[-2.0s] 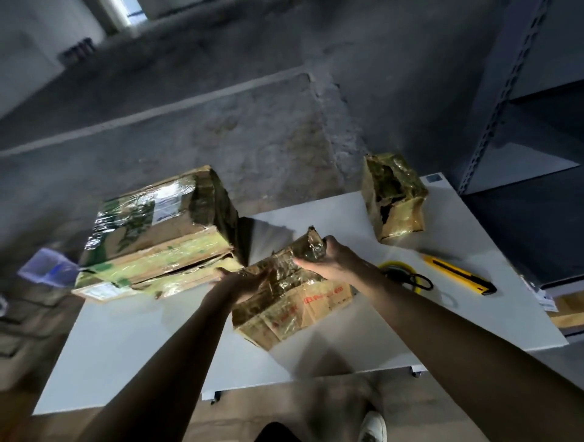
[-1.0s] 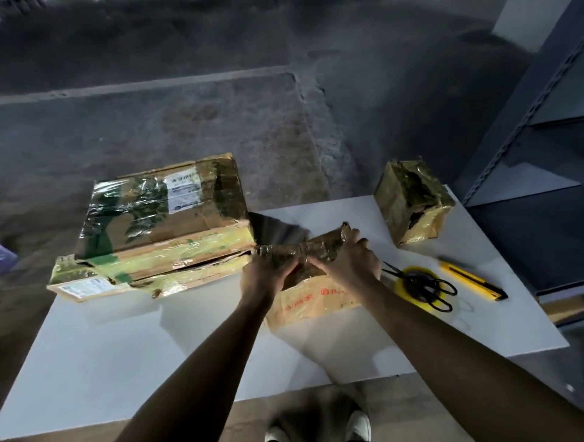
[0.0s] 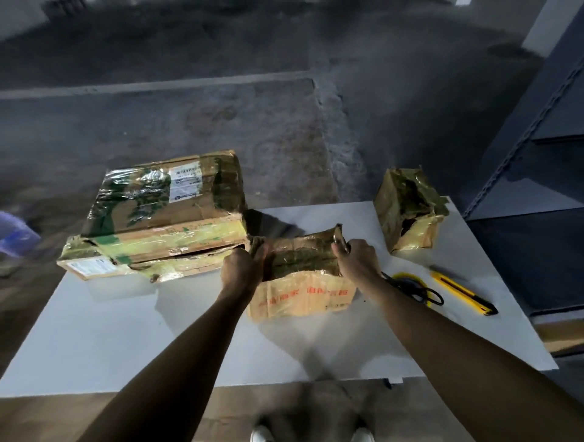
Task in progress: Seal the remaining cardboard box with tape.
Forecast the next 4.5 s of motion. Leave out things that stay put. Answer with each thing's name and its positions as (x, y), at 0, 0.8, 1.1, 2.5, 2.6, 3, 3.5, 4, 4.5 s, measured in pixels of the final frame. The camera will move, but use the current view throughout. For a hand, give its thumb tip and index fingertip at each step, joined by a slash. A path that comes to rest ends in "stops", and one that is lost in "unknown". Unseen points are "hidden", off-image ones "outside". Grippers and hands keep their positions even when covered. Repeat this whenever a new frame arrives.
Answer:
taped cardboard box with red print: (300, 275) (301, 257) (288, 257) (287, 266) (285, 272) stops
left hand: (264, 242)/(256, 267) (286, 238)/(274, 253) (285, 235)/(248, 245) (286, 253)/(239, 249) (290, 264)/(236, 248) (243, 253)/(229, 258) (253, 252)/(234, 267) (280, 257)/(231, 246) (269, 262)/(243, 266)
right hand: (335, 240)/(344, 253) (320, 202)/(318, 236) (289, 233)/(323, 244) (285, 253)/(321, 237) (285, 266)/(333, 243) (315, 254)/(328, 257) (314, 248)/(333, 255) (296, 254)/(330, 256) (294, 258)/(333, 256)

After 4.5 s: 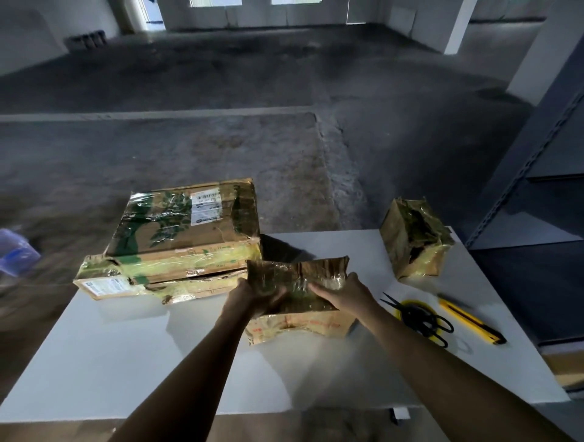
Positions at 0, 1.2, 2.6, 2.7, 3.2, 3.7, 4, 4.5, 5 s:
taped cardboard box with red print: (299, 299) (298, 300) (313, 237) (309, 237) (304, 235) stops
small narrow taped cardboard box: (416, 239) (416, 239) (416, 239) (416, 239) (416, 239) (413, 240) (411, 237) (386, 236) (341, 311)
left hand: (287, 285)/(258, 288) (252, 278)/(247, 300) (283, 232)/(272, 235) (281, 238)/(270, 238) (320, 227)/(314, 222) (349, 227)/(345, 224) (352, 229)/(348, 226) (353, 244)/(350, 236) (328, 272)/(319, 247)
right hand: (311, 282)/(346, 281) (338, 275)/(341, 287) (343, 230)/(345, 239) (344, 240)/(343, 243) (365, 216)/(368, 210) (392, 229)/(417, 210) (400, 229)/(426, 209) (380, 229)/(411, 208) (332, 300)/(352, 266)

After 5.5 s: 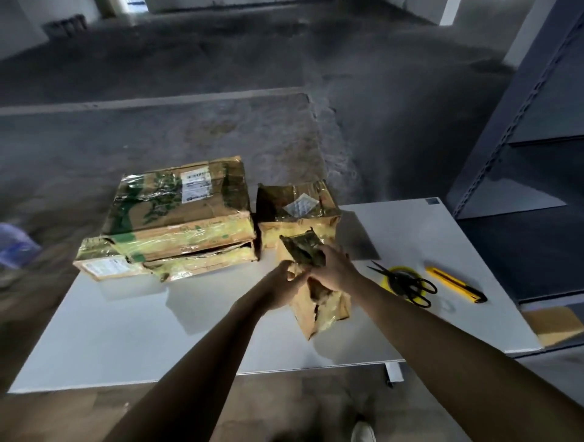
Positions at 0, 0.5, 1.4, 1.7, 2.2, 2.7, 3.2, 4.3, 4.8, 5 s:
small narrow taped cardboard box: (313, 285) (315, 279) (310, 272) (312, 275) (312, 284) (310, 282) (316, 283) (309, 266) stops
left hand: (310, 272)/(293, 262) (289, 298)/(295, 266) (303, 253)/(302, 244) (302, 271)/(306, 251) (305, 278)/(311, 264) (299, 269)/(306, 244) (294, 253)/(297, 237) (292, 262)/(307, 252) (294, 272)/(303, 259) (296, 277)/(305, 260)
right hand: (302, 268)/(316, 250) (324, 272)/(320, 247) (328, 246)/(325, 256) (328, 247)/(324, 257) (319, 250)/(316, 259) (325, 222)/(315, 235) (310, 269)/(317, 243) (309, 262)/(318, 250) (288, 280)/(313, 245) (306, 277)/(312, 253)

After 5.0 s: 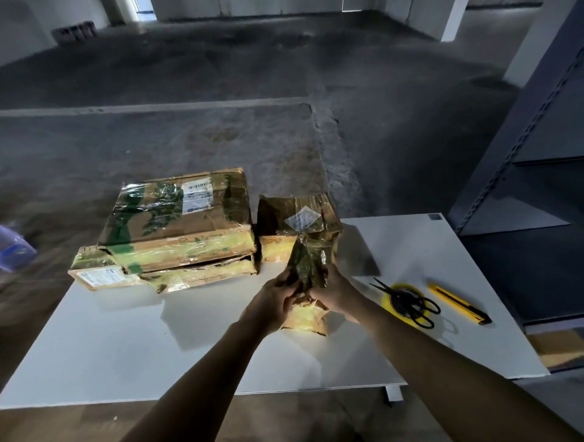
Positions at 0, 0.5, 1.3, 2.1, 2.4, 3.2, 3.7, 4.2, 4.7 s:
black scissors: (409, 303) (409, 303) (405, 294) (431, 289) (438, 303) stops
yellow tape roll: (403, 305) (403, 305) (403, 305) (403, 305) (414, 303) (381, 260) (315, 242) (282, 274) (290, 271)
left hand: (297, 294)/(307, 276) (323, 288)/(307, 261) (309, 291)/(296, 280) (381, 280)/(378, 276) (388, 279)/(387, 276) (383, 266)/(360, 235) (303, 240)/(312, 242) (287, 256)/(292, 249) (290, 247)/(299, 254)
right hand: (306, 294)/(314, 268) (310, 283)/(326, 259) (398, 297)/(401, 289) (436, 298)/(439, 291) (408, 306)/(419, 302) (376, 247)/(365, 252) (311, 239)/(301, 235) (283, 231)/(281, 257) (279, 222)/(295, 249)

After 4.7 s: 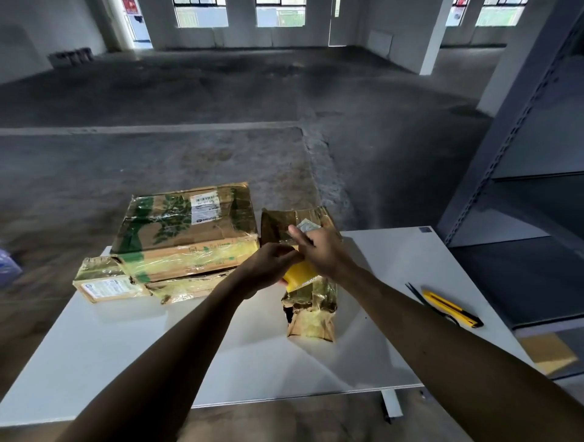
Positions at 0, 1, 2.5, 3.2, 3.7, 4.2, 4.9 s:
small narrow taped cardboard box: (311, 303) (311, 303) (311, 303) (311, 303) (311, 303) (315, 289) (307, 307)
yellow tape roll: (302, 272) (291, 246) (286, 258) (307, 274) (346, 264) (344, 302) (344, 273)
left hand: (300, 251)/(307, 257) (286, 230)/(293, 218) (262, 244)/(267, 244) (281, 222)/(283, 217) (289, 309)/(283, 280) (306, 311)/(293, 299) (278, 270)/(273, 278)
right hand: (290, 227)/(303, 254) (295, 236)/(301, 243) (280, 256)/(280, 244) (304, 240)/(299, 240) (344, 232)/(346, 233) (351, 272)/(353, 273) (343, 241)/(345, 240)

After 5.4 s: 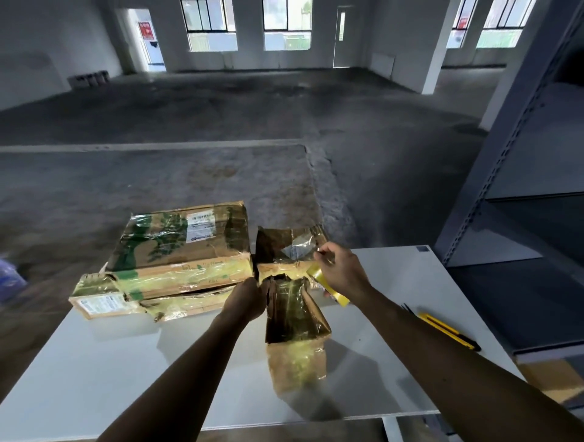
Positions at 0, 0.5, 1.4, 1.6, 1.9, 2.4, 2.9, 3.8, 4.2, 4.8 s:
yellow tape roll: (328, 284) (291, 280) (290, 270) (285, 265) (294, 270) (303, 274) (300, 269) (317, 279) (319, 282) (342, 291)
left hand: (265, 277)/(258, 291) (251, 240)/(248, 255) (227, 312)/(234, 325) (244, 315)/(249, 327) (262, 316)/(264, 328) (276, 322)/(254, 332) (294, 299)/(281, 284) (297, 293)/(299, 275) (304, 295)/(302, 282) (310, 298)/(308, 269)
right hand: (317, 252)/(317, 255) (269, 254)/(275, 246) (246, 258)/(267, 258) (247, 248)/(258, 250) (259, 248)/(268, 256) (276, 245)/(285, 258) (283, 236)/(289, 247) (304, 249)/(318, 265) (307, 251)/(322, 271) (321, 262)/(344, 279)

